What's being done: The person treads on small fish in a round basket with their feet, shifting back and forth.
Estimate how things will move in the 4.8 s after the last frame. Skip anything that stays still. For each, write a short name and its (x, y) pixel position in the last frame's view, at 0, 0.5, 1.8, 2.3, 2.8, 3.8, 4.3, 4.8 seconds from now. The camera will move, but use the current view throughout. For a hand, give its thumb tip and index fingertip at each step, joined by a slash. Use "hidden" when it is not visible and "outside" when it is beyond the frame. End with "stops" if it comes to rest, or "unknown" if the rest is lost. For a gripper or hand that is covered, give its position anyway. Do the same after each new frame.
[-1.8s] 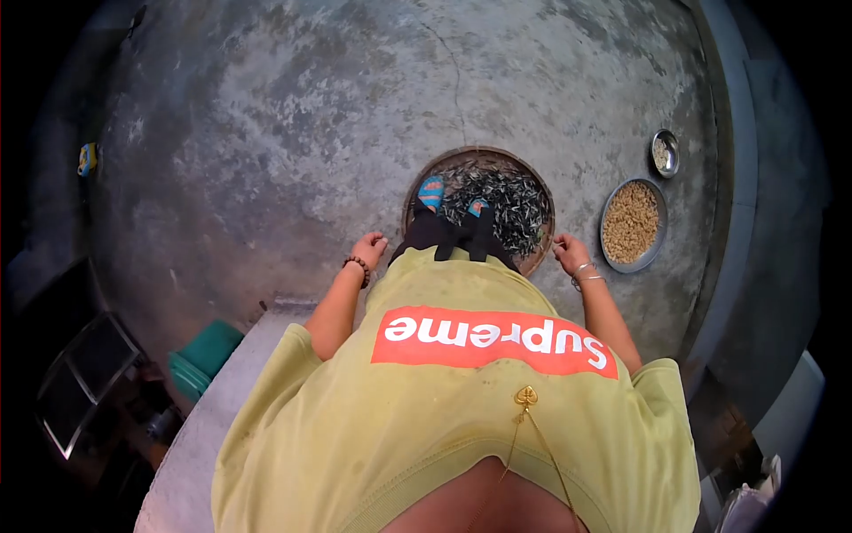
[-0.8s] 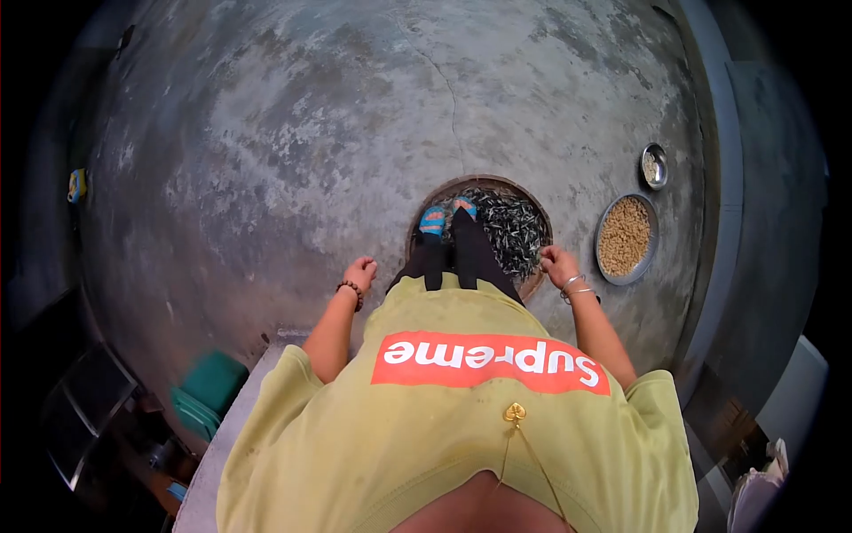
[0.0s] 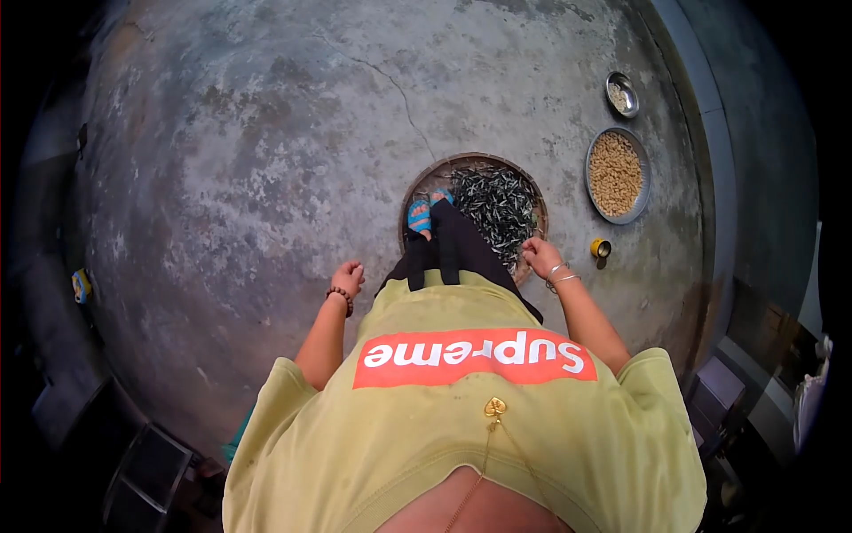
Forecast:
left hand: (362, 267)/(361, 265) (372, 247)/(369, 245) (387, 226)/(386, 224) (410, 238)/(406, 238) (464, 251)/(459, 245) (423, 238)/(419, 238) (434, 236)/(430, 235) (426, 238)/(423, 238)
right hand: (526, 255)/(527, 249) (546, 273)/(547, 269) (560, 289)/(561, 284) (573, 264)/(572, 259) (609, 250)/(608, 247) (588, 215)/(585, 211) (581, 200)/(579, 197) (582, 214)/(581, 212)

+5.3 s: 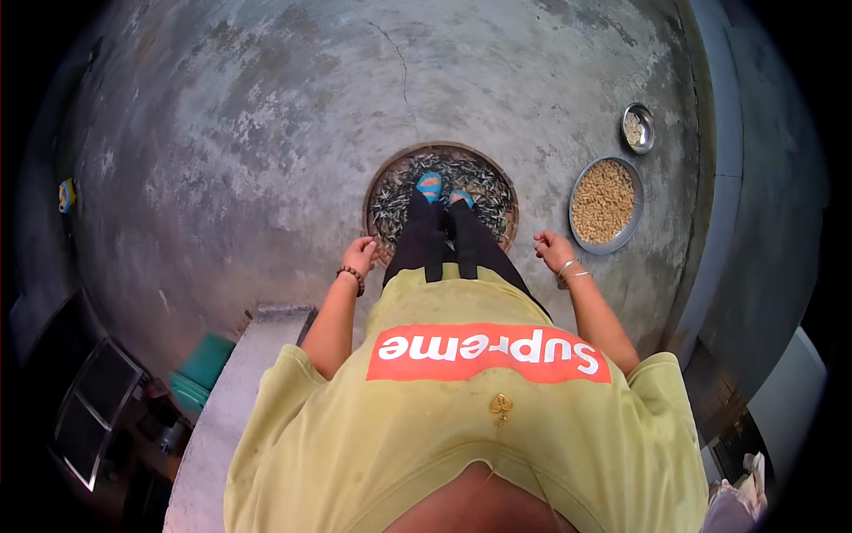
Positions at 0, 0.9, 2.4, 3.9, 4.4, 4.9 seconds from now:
right hand: (536, 247)/(535, 243) (568, 263)/(567, 260) (522, 309)/(523, 303) (525, 309)/(526, 303) (530, 300)/(532, 294) (517, 301)/(517, 295)

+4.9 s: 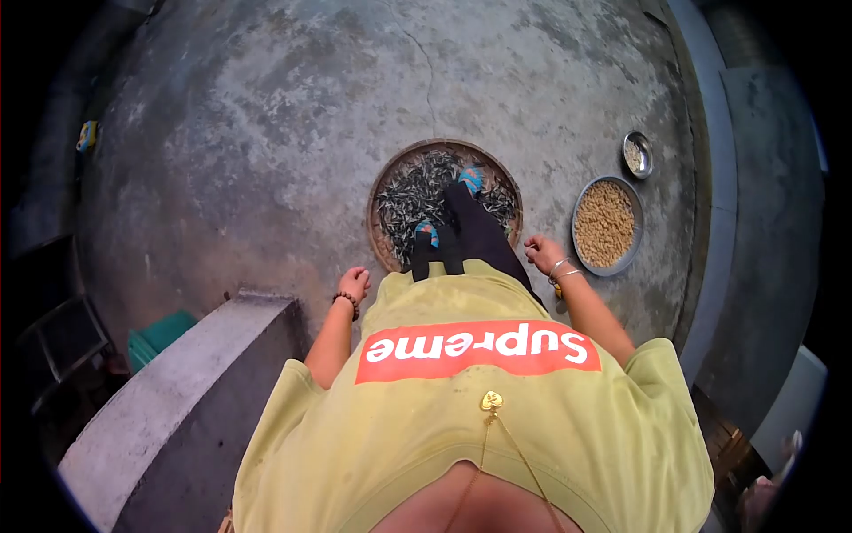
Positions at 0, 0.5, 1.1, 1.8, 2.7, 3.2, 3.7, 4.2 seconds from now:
left hand: (367, 271)/(366, 268) (372, 255)/(370, 252) (368, 270)/(367, 268) (370, 264)/(369, 262) (431, 275)/(427, 273) (451, 308)/(446, 306) (442, 271)/(437, 269) (408, 286)/(404, 285)
right hand: (529, 251)/(528, 247) (552, 282)/(553, 277) (537, 277)/(538, 274) (542, 253)/(542, 248) (574, 203)/(573, 201) (563, 166)/(560, 163) (571, 151)/(568, 148) (528, 148)/(526, 146)

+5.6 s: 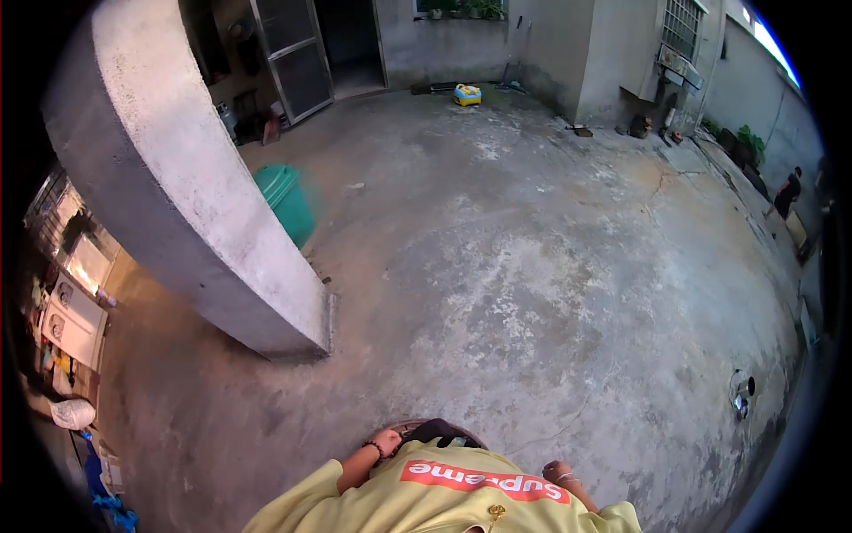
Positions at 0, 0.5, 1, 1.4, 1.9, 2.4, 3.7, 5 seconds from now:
left hand: (401, 439)/(399, 440) (379, 438)/(377, 435) (393, 432)/(390, 431) (397, 433)/(394, 433) (396, 434)/(393, 435) (399, 438)/(397, 439) (300, 478)/(302, 480) (361, 426)/(362, 423)
right hand: (543, 469)/(545, 468) (539, 446)/(540, 443) (542, 442)/(543, 439) (539, 443)/(540, 439) (544, 447)/(545, 444) (537, 440)/(538, 436) (444, 489)/(448, 487) outside

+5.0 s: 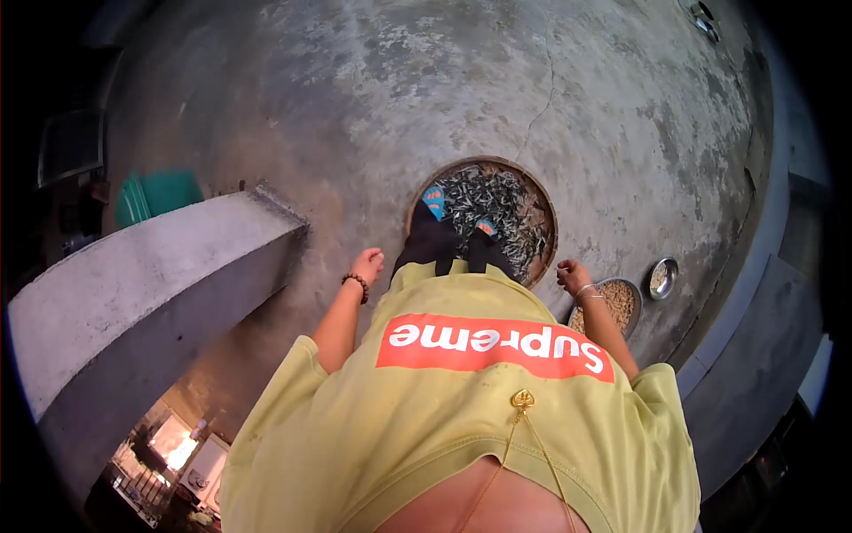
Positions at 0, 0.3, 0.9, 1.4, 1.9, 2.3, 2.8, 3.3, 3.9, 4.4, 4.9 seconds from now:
left hand: (381, 256)/(379, 251) (360, 211)/(359, 210) (389, 281)/(387, 278) (387, 255)/(385, 251) (385, 164)/(383, 163) (423, 170)/(421, 168) (386, 147)/(385, 147) (391, 158)/(391, 158) (390, 150)/(390, 149) (389, 160)/(390, 160) (401, 158)/(401, 157)
right hand: (558, 270)/(558, 267) (536, 268)/(537, 265) (566, 293)/(566, 290) (559, 299)/(560, 297) (543, 290)/(543, 288) (561, 281)/(561, 280) (536, 275)/(538, 272) (541, 252)/(543, 250) (533, 281)/(535, 280) (535, 298)/(537, 295) (523, 300)/(526, 299)

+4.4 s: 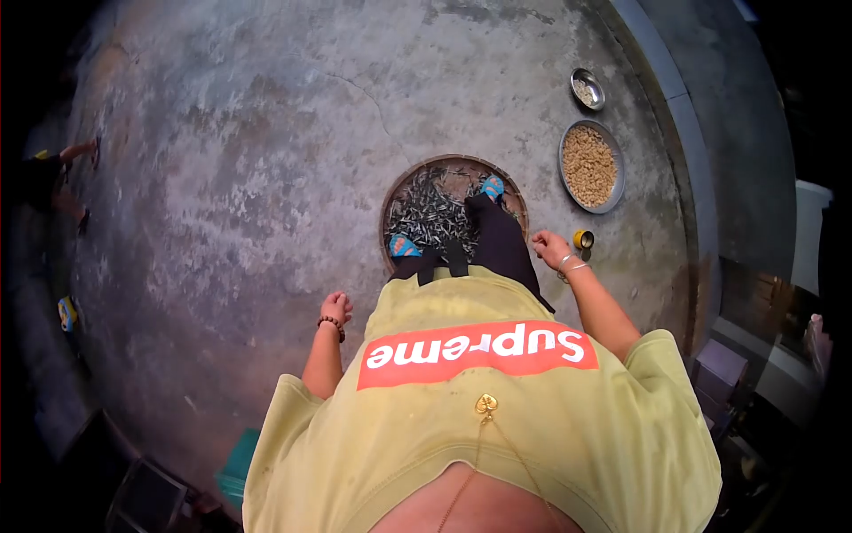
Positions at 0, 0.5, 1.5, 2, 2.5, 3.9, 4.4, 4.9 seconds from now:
left hand: (344, 293)/(344, 291) (347, 285)/(347, 281) (355, 288)/(355, 287) (380, 295)/(378, 294) (466, 298)/(459, 295) (429, 346)/(427, 344) (467, 305)/(467, 303) (496, 302)/(495, 303)
right hand: (536, 246)/(535, 241) (531, 257)/(532, 253) (538, 261)/(537, 257) (561, 239)/(558, 235) (606, 228)/(604, 224) (526, 180)/(522, 177) (499, 120)/(493, 119) (502, 109)/(499, 108)

